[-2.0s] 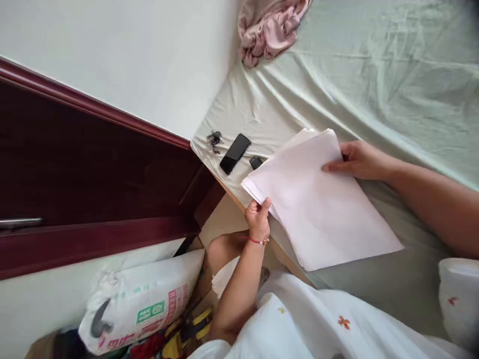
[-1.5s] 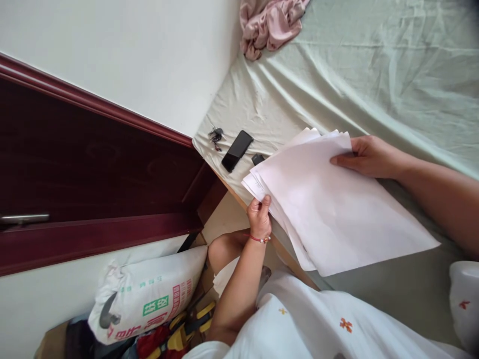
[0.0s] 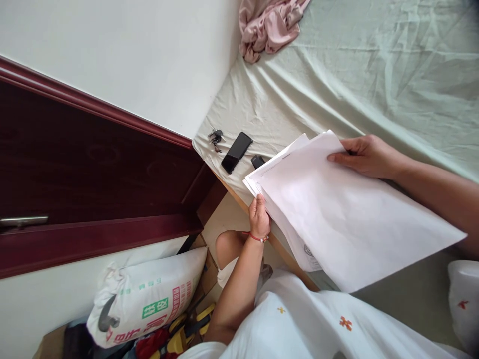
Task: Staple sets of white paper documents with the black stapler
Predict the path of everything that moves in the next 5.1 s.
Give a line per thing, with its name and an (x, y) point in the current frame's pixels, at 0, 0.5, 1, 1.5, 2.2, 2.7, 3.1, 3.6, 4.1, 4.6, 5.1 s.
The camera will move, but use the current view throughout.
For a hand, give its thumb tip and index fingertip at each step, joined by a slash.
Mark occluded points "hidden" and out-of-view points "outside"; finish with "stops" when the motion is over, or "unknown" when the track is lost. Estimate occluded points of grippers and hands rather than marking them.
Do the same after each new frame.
stack of white paper sheets: (346, 209) (345, 208) (343, 206) (342, 208) (340, 207) (328, 197) (322, 200) (319, 203) stops
left hand: (259, 194)/(267, 193) (264, 195)/(268, 190) (260, 196)/(266, 193) (260, 195)/(267, 193) (263, 195)/(267, 192) (264, 195)/(265, 207) unknown
right hand: (324, 159)/(329, 163) (326, 160)/(333, 163) (329, 152)/(333, 155) (330, 151)/(333, 155) (330, 150)/(333, 152) (334, 145)/(343, 147) (329, 152)/(340, 153) (327, 156)/(339, 157) (327, 157)/(339, 158) (327, 156)/(340, 157) (330, 155)/(331, 139)

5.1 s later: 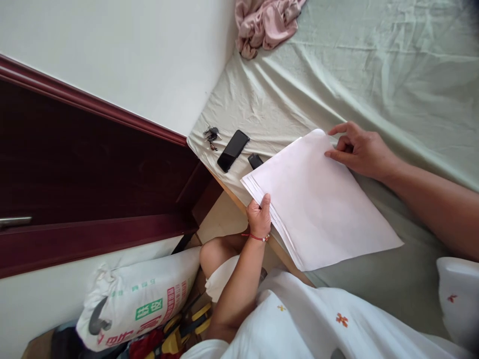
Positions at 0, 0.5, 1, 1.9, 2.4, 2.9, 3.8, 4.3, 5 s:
stack of white paper sheets: (317, 202) (271, 181) (262, 163) (288, 158) (283, 172) (286, 179) (281, 163) (291, 173) (283, 158)
left hand: (267, 194)/(268, 197) (233, 187)/(232, 188) (241, 190)/(235, 188) (236, 204)/(245, 195) (248, 211)/(239, 195) unknown
right hand: (327, 155)/(328, 139) (325, 152)/(335, 160) (323, 151)/(315, 175) (334, 164)/(326, 160) (335, 179)/(326, 172) (332, 182)/(320, 171) (325, 181)/(309, 167) (327, 173)/(318, 162) (323, 175)/(317, 168)

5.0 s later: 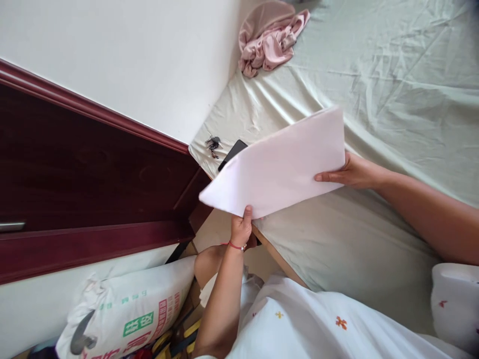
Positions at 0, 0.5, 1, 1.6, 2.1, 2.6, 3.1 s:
stack of white paper sheets: (281, 167) (320, 218) (351, 225) (345, 222) (350, 221) (343, 212) (343, 210)
left hand: (250, 205)/(254, 212) (266, 216)/(260, 231) (283, 207)/(273, 221) (275, 204)/(273, 211) (270, 201)/(272, 197) (265, 193)/(258, 193) (263, 225)/(262, 224)
right hand: (316, 182)/(311, 176) (339, 153)/(324, 157) (326, 176)/(317, 163) (323, 182)/(330, 188) (321, 179)/(331, 186) (322, 170)/(328, 177) (325, 166)/(330, 173)

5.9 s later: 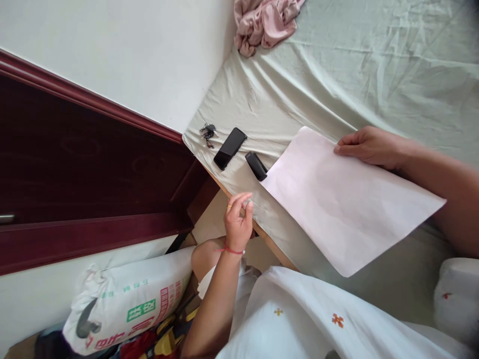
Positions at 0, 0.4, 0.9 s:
left hand: (251, 203)/(253, 197) (260, 179)/(262, 165) (260, 176)/(263, 163)

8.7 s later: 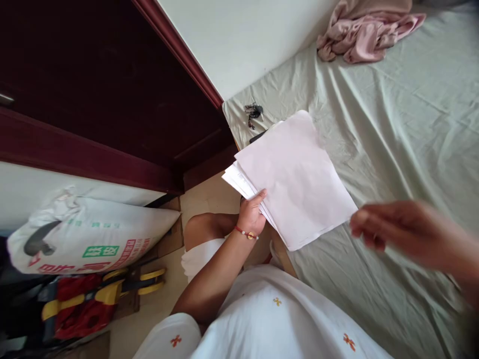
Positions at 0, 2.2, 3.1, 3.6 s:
stack of white paper sheets: (293, 182) (330, 176) (353, 158) (333, 168)
right hand: (345, 236)/(354, 250) (371, 193)/(369, 181) (383, 180)/(394, 164) (376, 185)/(372, 174)

